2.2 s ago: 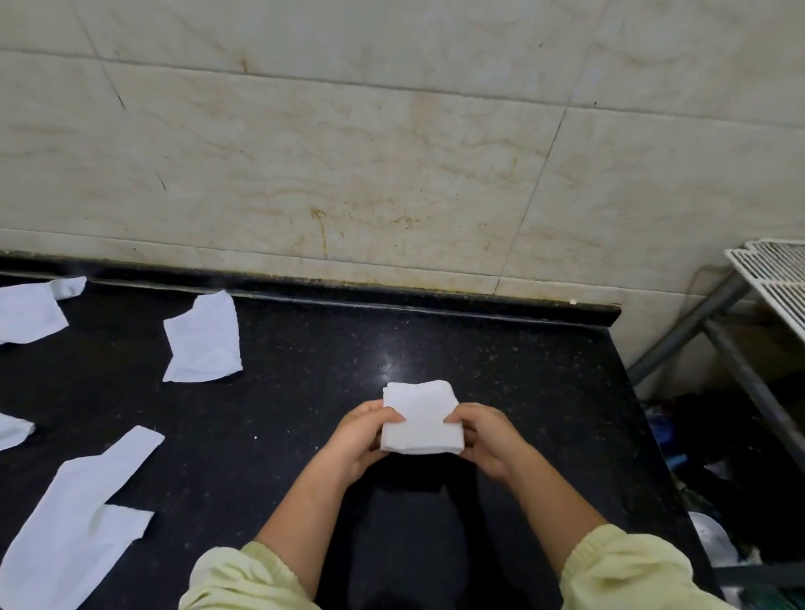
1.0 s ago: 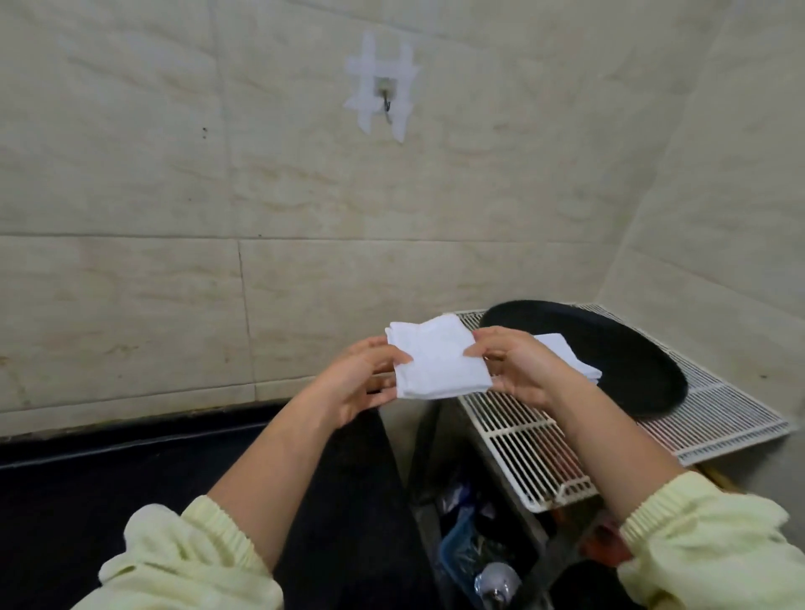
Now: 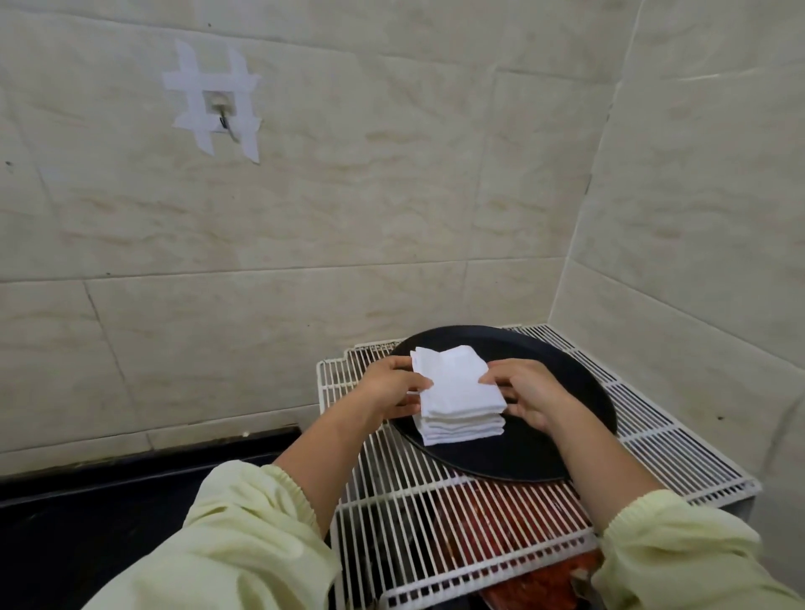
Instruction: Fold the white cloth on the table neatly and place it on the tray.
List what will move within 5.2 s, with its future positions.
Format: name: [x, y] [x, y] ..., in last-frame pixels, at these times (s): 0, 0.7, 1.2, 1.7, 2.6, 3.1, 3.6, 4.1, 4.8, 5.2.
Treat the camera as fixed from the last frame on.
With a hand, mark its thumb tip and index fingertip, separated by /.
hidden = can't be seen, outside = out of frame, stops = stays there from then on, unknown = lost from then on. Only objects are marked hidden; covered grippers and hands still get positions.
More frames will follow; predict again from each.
left hand: [431, 383]/[427, 365] [428, 391]/[410, 380] [286, 404]/[278, 397] outside outside outside outside outside outside outside
right hand: [480, 383]/[475, 370] [483, 390]/[484, 380] [347, 387]/[352, 371] outside outside outside outside outside outside outside

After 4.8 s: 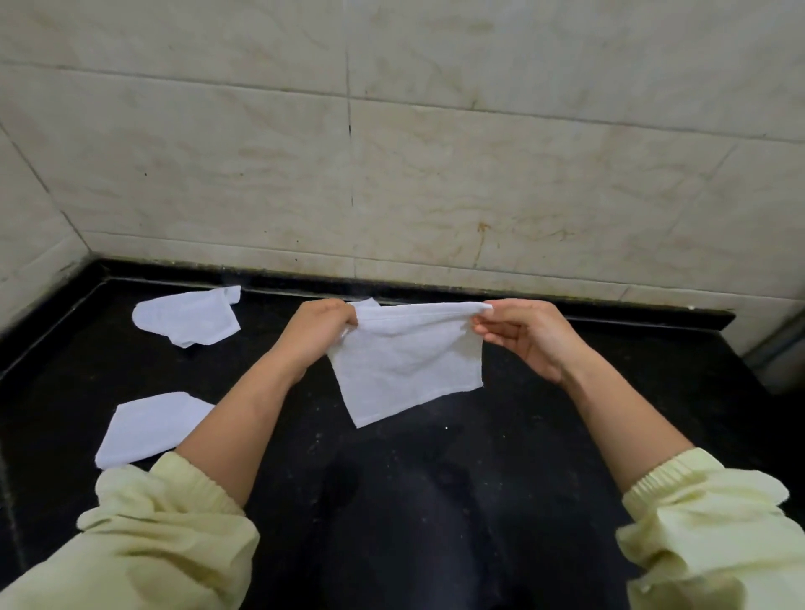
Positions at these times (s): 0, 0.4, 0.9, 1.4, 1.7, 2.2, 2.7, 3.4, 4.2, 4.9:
white cloth: [409, 357] [439, 339] [455, 334] [450, 447] [445, 450] [441, 442] stops
left hand: [353, 318]/[356, 327] [363, 314]/[373, 311] [382, 330]/[384, 322] [386, 454]/[397, 448] [379, 441]/[386, 435] [376, 421]/[381, 414] [374, 415]/[378, 410] [408, 469]/[417, 458] [391, 467]/[393, 455] [377, 459]/[377, 433]
right hand: [484, 315]/[475, 309] [505, 300]/[503, 298] [531, 325]/[528, 324] [521, 461]/[523, 462] [500, 431]/[506, 441] [487, 404]/[493, 413] [486, 401]/[494, 413] [483, 457]/[482, 453] [495, 454]/[501, 438] [493, 426]/[494, 427]

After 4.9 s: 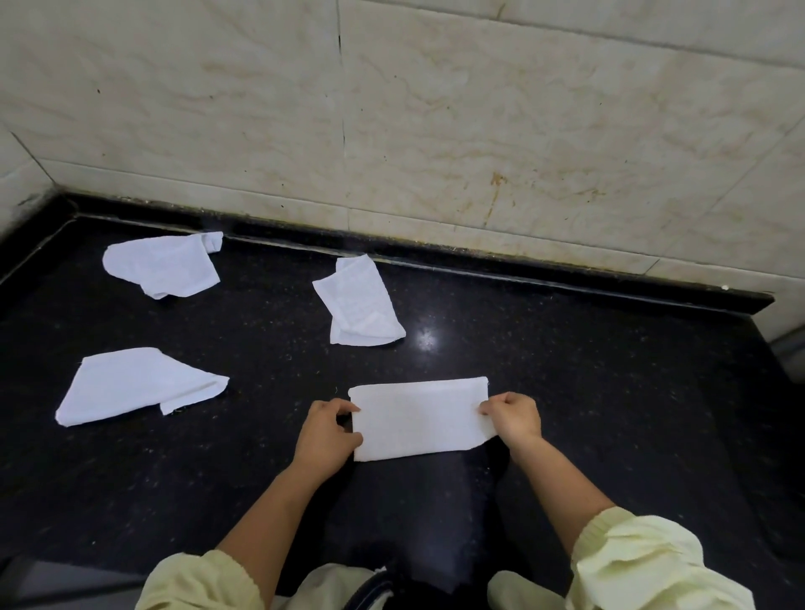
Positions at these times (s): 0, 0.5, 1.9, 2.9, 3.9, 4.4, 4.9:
white cloth: [420, 418] [385, 417] [387, 424] [563, 430] outside outside outside
left hand: [355, 434]/[357, 406] [358, 436]/[354, 404] [358, 411]/[357, 419] [525, 413]/[528, 395] outside outside outside
right hand: [484, 408]/[484, 409] [404, 405]/[407, 398] [411, 422]/[419, 419] [595, 431]/[589, 416] outside outside outside

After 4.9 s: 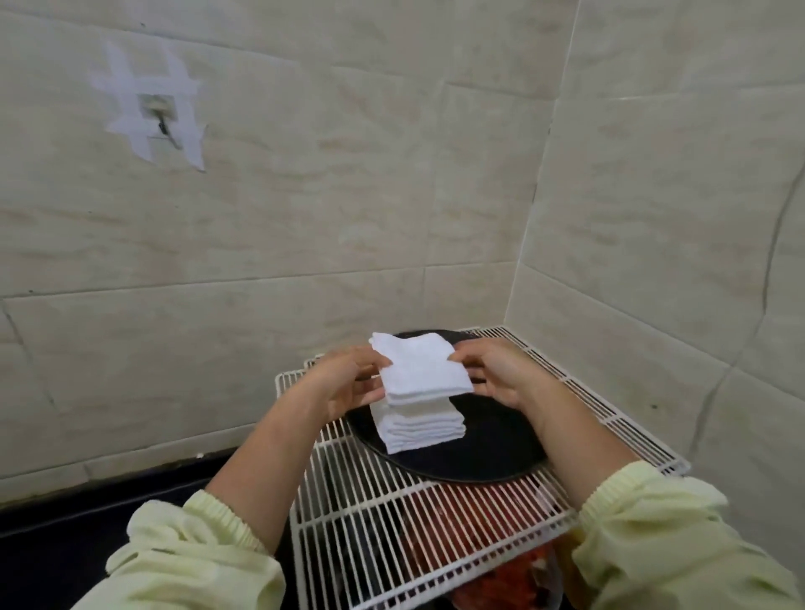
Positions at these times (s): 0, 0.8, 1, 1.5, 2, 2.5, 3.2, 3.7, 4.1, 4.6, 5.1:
white cloth: [421, 367] [419, 389] [422, 392] [422, 392] hidden hidden hidden hidden hidden hidden hidden
left hand: [390, 367]/[390, 359] [395, 390]/[370, 380] [362, 379]/[342, 373] outside outside outside outside outside outside outside outside
right hand: [450, 362]/[446, 353] [448, 394]/[447, 390] [430, 360]/[431, 346] [85, 536]/[94, 511] outside outside outside outside outside outside outside

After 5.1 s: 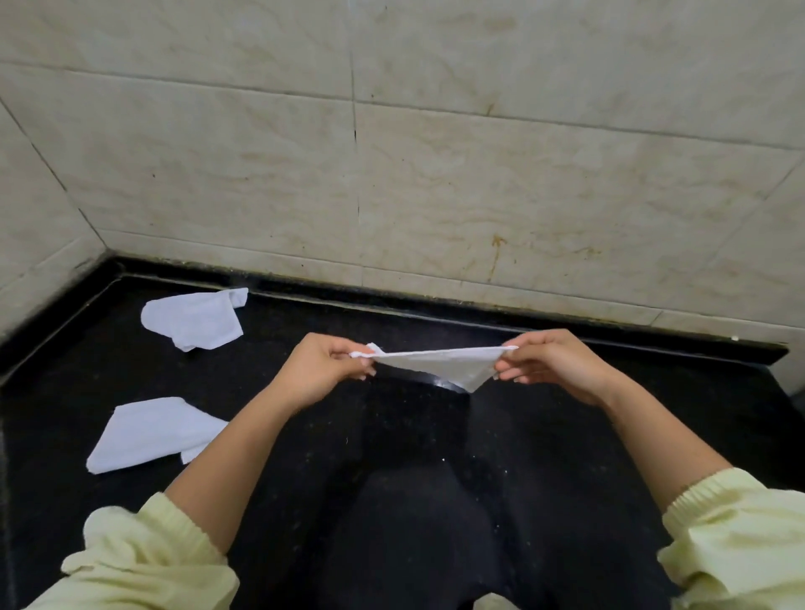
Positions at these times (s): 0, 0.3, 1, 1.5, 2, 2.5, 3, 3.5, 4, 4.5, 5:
white cloth: [438, 365] [421, 438] [420, 450] [417, 443] [416, 444] [416, 438] [416, 443] [414, 440] [400, 440] [379, 440] [379, 437]
left hand: [365, 363]/[377, 354] [365, 466]/[372, 467] [366, 437]/[351, 454] [360, 419]/[353, 437] [361, 416]/[353, 425] [369, 434]/[365, 428] [366, 466]/[356, 437] [366, 468]/[353, 437] [353, 462]/[351, 434] stops
right hand: [507, 353]/[496, 353] [501, 460]/[494, 465] [481, 431]/[486, 440] [473, 410]/[481, 421] [470, 409]/[476, 418] [468, 428]/[473, 428] [472, 449]/[484, 432] [464, 429]/[473, 436] [437, 420]/[443, 415] [378, 437]/[381, 430] [359, 437]/[363, 438]

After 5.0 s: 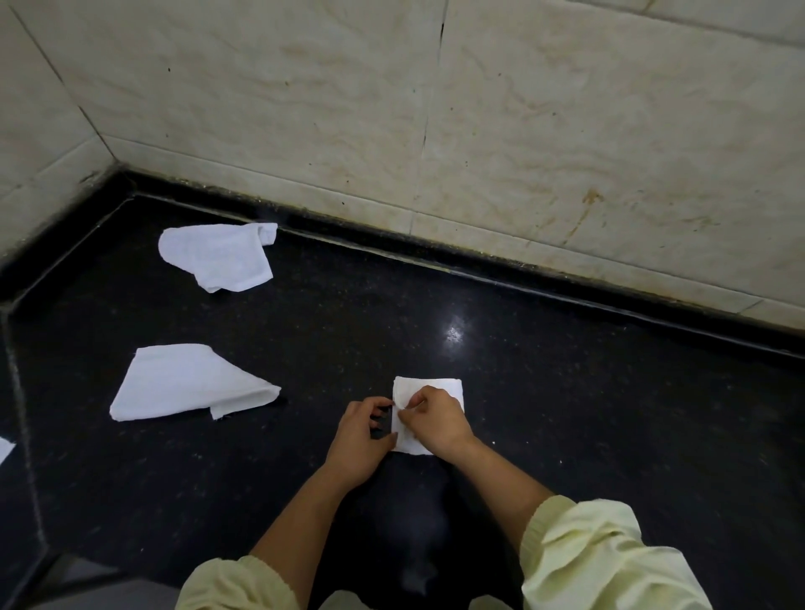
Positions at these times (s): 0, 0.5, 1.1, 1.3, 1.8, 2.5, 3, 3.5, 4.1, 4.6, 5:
white cloth: [426, 410] [430, 418] [438, 421] [455, 415] [607, 441] outside outside outside outside outside outside
left hand: [394, 432]/[391, 399] [384, 412]/[386, 420] [416, 421]/[412, 422] [430, 413]/[431, 407] [578, 433]/[580, 419] outside outside outside outside outside outside
right hand: [405, 408]/[408, 409] [481, 410]/[480, 412] [460, 417]/[461, 412] [477, 414]/[476, 401] [640, 454]/[640, 436] outside outside outside outside outside outside

